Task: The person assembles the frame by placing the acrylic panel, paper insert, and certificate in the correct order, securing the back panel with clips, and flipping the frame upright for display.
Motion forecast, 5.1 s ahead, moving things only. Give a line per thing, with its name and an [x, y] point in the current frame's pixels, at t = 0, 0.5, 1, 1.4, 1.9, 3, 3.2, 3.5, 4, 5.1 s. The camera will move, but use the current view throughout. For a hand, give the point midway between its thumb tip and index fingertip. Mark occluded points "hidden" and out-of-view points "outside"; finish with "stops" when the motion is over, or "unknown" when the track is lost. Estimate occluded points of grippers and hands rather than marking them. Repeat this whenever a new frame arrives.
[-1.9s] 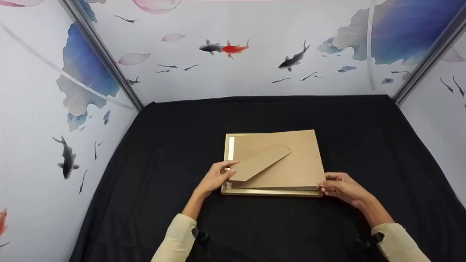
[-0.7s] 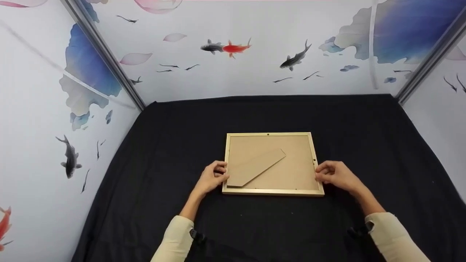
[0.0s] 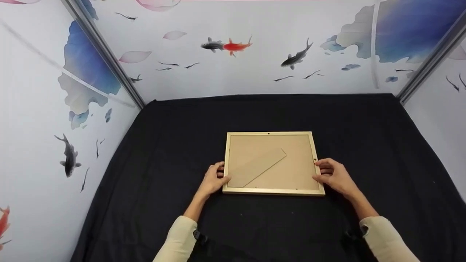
gold wooden picture frame: [273, 162] [271, 159] [271, 154] stops
brown back panel with stand: [272, 162] [271, 158] [271, 153] stops
left hand: [231, 170] [231, 168] [232, 163] stops
right hand: [317, 172] [317, 169] [311, 166] [300, 172] [296, 172] [294, 169] [295, 169] [304, 163] [314, 162] [313, 162]

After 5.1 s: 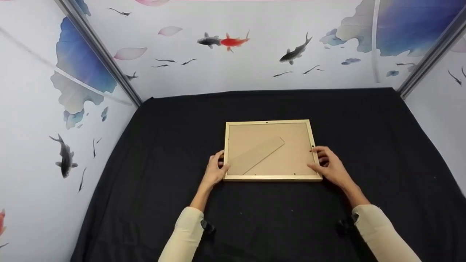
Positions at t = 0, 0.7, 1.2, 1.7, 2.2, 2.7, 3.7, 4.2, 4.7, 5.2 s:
left hand: [231, 159] [230, 158] [230, 158] [231, 159] [231, 159] [230, 157] [236, 151] [237, 150] [235, 150] [229, 156]
right hand: [313, 158] [300, 155] [258, 168] [256, 168] [255, 166] [256, 167] [264, 170] [263, 171] [263, 170] [261, 166]

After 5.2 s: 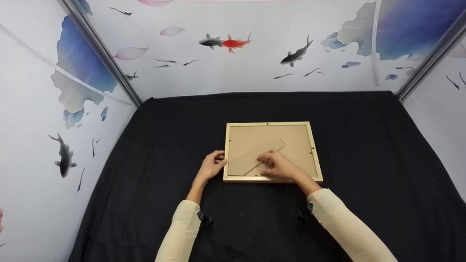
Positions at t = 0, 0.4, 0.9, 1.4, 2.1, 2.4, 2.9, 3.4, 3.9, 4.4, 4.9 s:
gold wooden picture frame: [271, 151] [271, 151] [271, 151] [271, 151] [271, 151] [272, 150] [272, 150] [272, 151] [268, 142] [254, 114] [242, 105]
brown back panel with stand: [271, 149] [271, 150] [271, 150] [271, 150] [271, 151] [271, 149] [271, 149] [272, 150] [269, 141] [257, 115] [247, 105]
left hand: [230, 157] [229, 157] [230, 157] [230, 158] [231, 158] [233, 159] [233, 159] [236, 159] [231, 143] [222, 119] [233, 118]
right hand: [262, 167] [250, 166] [246, 168] [251, 158] [274, 135] [276, 135] [277, 133] [283, 130] [304, 120] [325, 115] [312, 129]

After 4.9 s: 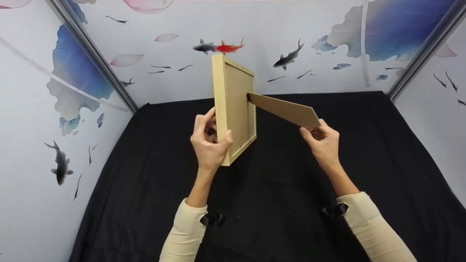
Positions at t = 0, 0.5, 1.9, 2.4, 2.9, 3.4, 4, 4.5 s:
gold wooden picture frame: [236, 108] [233, 113] [246, 116] [249, 117] [257, 116] [279, 119] [275, 140] hidden
brown back panel with stand: [241, 108] [257, 111] hidden hidden hidden hidden hidden hidden
left hand: [228, 121] [237, 127] [275, 145] [282, 148] [264, 156] [218, 149] [230, 166] unknown
right hand: [305, 129] [314, 114] [279, 96] [282, 97] [298, 92] [330, 94] [332, 105] unknown

